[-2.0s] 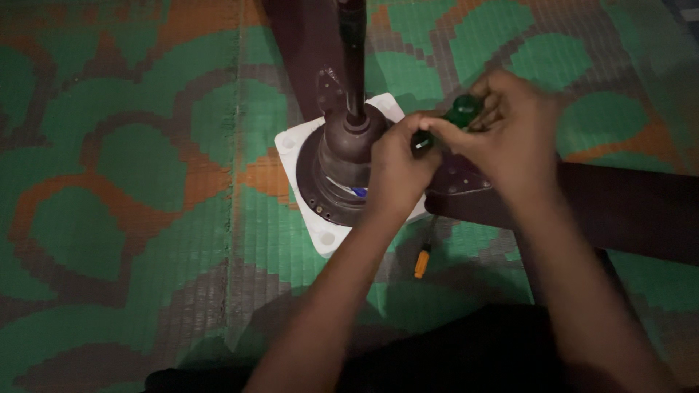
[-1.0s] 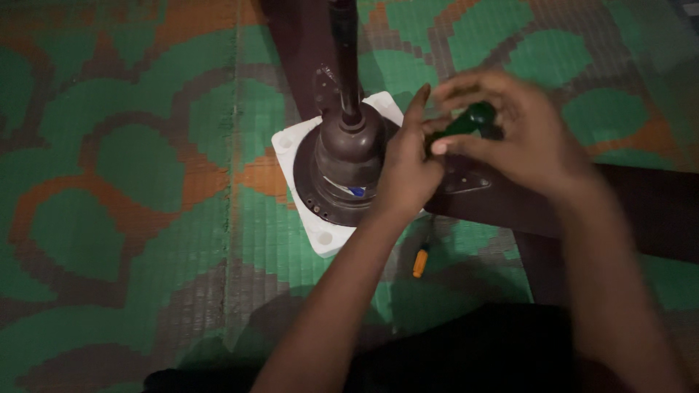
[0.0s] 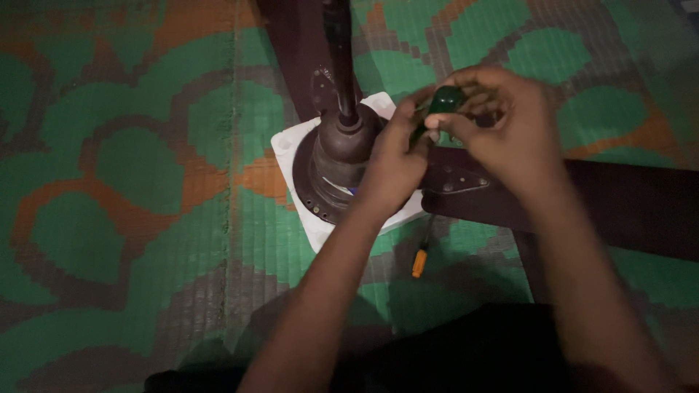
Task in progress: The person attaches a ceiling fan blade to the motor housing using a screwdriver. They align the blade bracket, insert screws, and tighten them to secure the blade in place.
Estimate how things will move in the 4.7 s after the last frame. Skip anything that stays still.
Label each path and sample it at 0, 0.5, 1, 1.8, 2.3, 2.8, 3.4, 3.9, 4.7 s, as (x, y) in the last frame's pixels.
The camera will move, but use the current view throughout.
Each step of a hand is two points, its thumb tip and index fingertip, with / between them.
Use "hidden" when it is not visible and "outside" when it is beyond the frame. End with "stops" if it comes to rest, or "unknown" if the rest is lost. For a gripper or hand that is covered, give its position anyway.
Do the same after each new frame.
left hand: (435, 133)/(434, 83) (424, 134)/(408, 75) (436, 134)/(438, 100) (445, 141)/(438, 88) (430, 142)/(424, 84) (444, 139)/(435, 89) (434, 142)/(437, 98) (423, 150)/(429, 99) (431, 143)/(437, 107)
right hand: (428, 121)/(443, 84) (434, 126)/(428, 74) (422, 119)/(453, 92) (424, 118)/(470, 96) (433, 124)/(432, 89) (419, 117)/(449, 93) (421, 124)/(448, 98) (419, 122)/(428, 98) (411, 130)/(457, 110)

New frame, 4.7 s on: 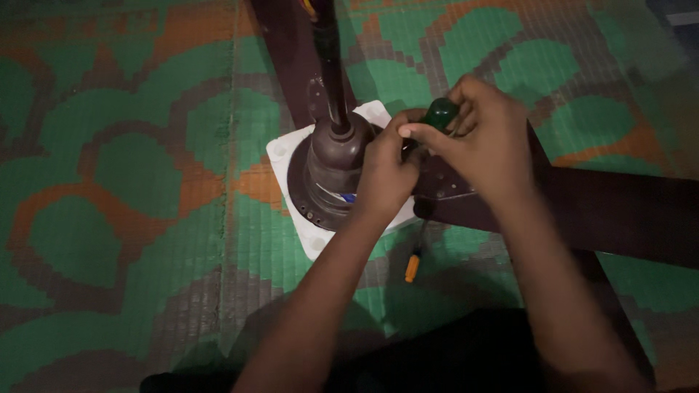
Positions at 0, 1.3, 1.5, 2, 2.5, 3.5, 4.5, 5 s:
green-handled screwdriver: (427, 126) (417, 126) (418, 125) (415, 126) (422, 128) (418, 123) (416, 124) (452, 110)
left hand: (426, 148)/(431, 112) (413, 154)/(414, 108) (416, 152)/(416, 108) (403, 162)/(418, 112) (421, 155)/(420, 119) (408, 163)/(414, 114) (409, 166)/(418, 126) (411, 169)/(406, 127)
right hand: (405, 135)/(450, 116) (411, 128)/(419, 100) (411, 125)/(420, 100) (401, 132)/(428, 104) (405, 138)/(417, 107) (411, 125)/(420, 92) (400, 122)/(425, 97) (469, 73)/(493, 68)

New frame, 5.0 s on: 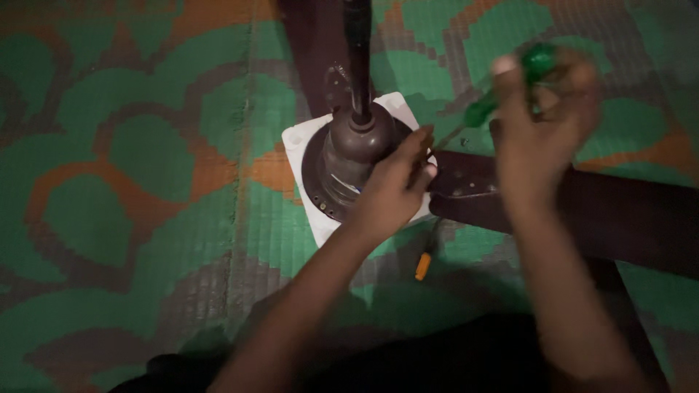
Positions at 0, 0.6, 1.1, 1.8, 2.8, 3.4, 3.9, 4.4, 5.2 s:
green-handled screwdriver: (485, 106) (431, 158) (415, 169) (483, 138) (547, 133) (551, 131) (581, 123) (624, 105) (590, 52)
dark brown fan blade: (601, 275) (601, 275) (601, 275) (601, 275) (556, 255) (555, 256) (567, 253) (588, 262) (561, 152)
left hand: (435, 165)/(433, 121) (301, 156)/(293, 133) (307, 151)/(297, 119) (311, 154)/(295, 131) stops
right hand: (507, 68)/(533, 63) (417, 228)/(439, 160) (421, 219)/(426, 162) (456, 157)/(478, 142) (518, 166)/(562, 134) (516, 167)/(570, 131) (536, 157)/(585, 125) (579, 139)/(619, 116) (563, 70)/(592, 79)

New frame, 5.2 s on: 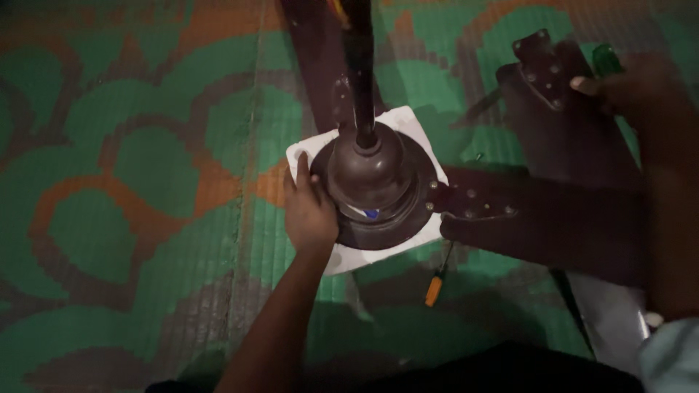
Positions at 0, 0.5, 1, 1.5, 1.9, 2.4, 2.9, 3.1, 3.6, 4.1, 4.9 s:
green-handled screwdriver: (608, 66) (601, 36) outside hidden hidden hidden hidden hidden (611, 149) (558, 228) (521, 257)
dark brown fan blade: (579, 175) (574, 162) (578, 135) (593, 71) (617, 73) (627, 50) (584, 119) (541, 162) (452, 217) (388, 254) (275, 269)
left hand: (316, 175)/(301, 150) (318, 179)/(304, 155) (317, 178)/(302, 154) (313, 178)/(300, 155) (313, 180)/(303, 156) (312, 178)/(301, 156) (313, 177)/(302, 152) (311, 173)/(299, 150) (318, 175)/(285, 151) (323, 230)/(316, 242) (280, 211)/(249, 230)
right hand: (578, 84)/(610, 94) (570, 53)/(601, 64) (581, 18)/outside outside (617, 13)/(645, 6) (642, 31)/(670, 29) (650, 41)/(675, 48) (644, 50)/(665, 63) (594, 115)/(600, 113) (560, 180)/(558, 179) (525, 190)/(508, 197)

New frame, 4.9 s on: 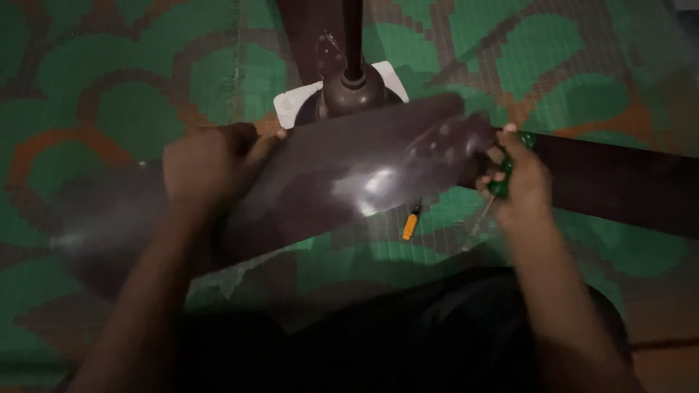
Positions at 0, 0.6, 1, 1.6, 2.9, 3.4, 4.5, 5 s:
green-handled screwdriver: (499, 187) (482, 195) (430, 189) (408, 177) (374, 190) (372, 188) (333, 229) (334, 221)
dark brown fan blade: (278, 191) (274, 212) (244, 222) (180, 253) (180, 264) (178, 267) (188, 270) (185, 270)
left hand: (283, 136)/(250, 160) (289, 165)/(268, 176) (311, 179)/(283, 184) (246, 176)/(231, 189) (232, 181)/(215, 209) (238, 188)/(215, 210) (245, 193)/(227, 222) (249, 197)/(233, 220)
right hand: (506, 123)/(490, 134) (454, 160)/(452, 164) (401, 163)/(397, 168) (380, 201)/(397, 168) (358, 200)/(382, 169) (359, 202)/(381, 163) (339, 243)/(307, 197) (347, 232)/(318, 180)

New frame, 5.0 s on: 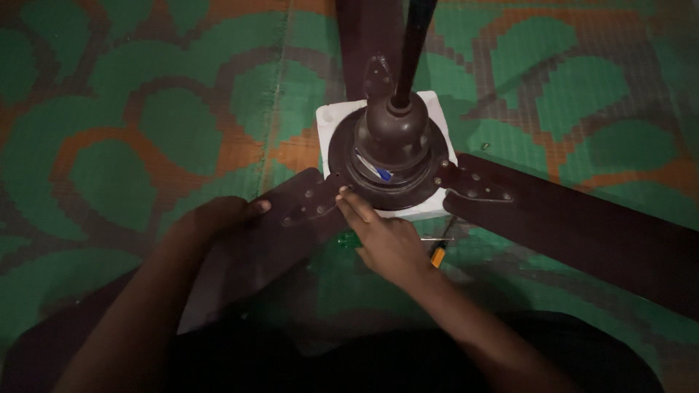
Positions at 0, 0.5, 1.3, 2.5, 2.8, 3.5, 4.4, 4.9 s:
green-handled screwdriver: (354, 239) (355, 238) (398, 202) (367, 214) (368, 231) (364, 230) (523, 123) (506, 134)
dark brown fan blade: (202, 273) (207, 273) (191, 269) (189, 270) (184, 274) (187, 272) (182, 269) (178, 269)
left hand: (268, 205)/(249, 226) (297, 202)/(275, 197) (322, 201)/(283, 192) (323, 201)/(291, 207) (323, 201)/(297, 212) (323, 200)/(295, 213) (319, 199)/(298, 207) (319, 199)/(298, 206)
right hand: (366, 250)/(343, 197) (372, 241)/(343, 197) (369, 202)/(364, 184) (369, 226)/(352, 187) (361, 244)/(354, 187) (367, 241)/(354, 187) (501, 132)/(511, 132) (488, 147)/(508, 136)

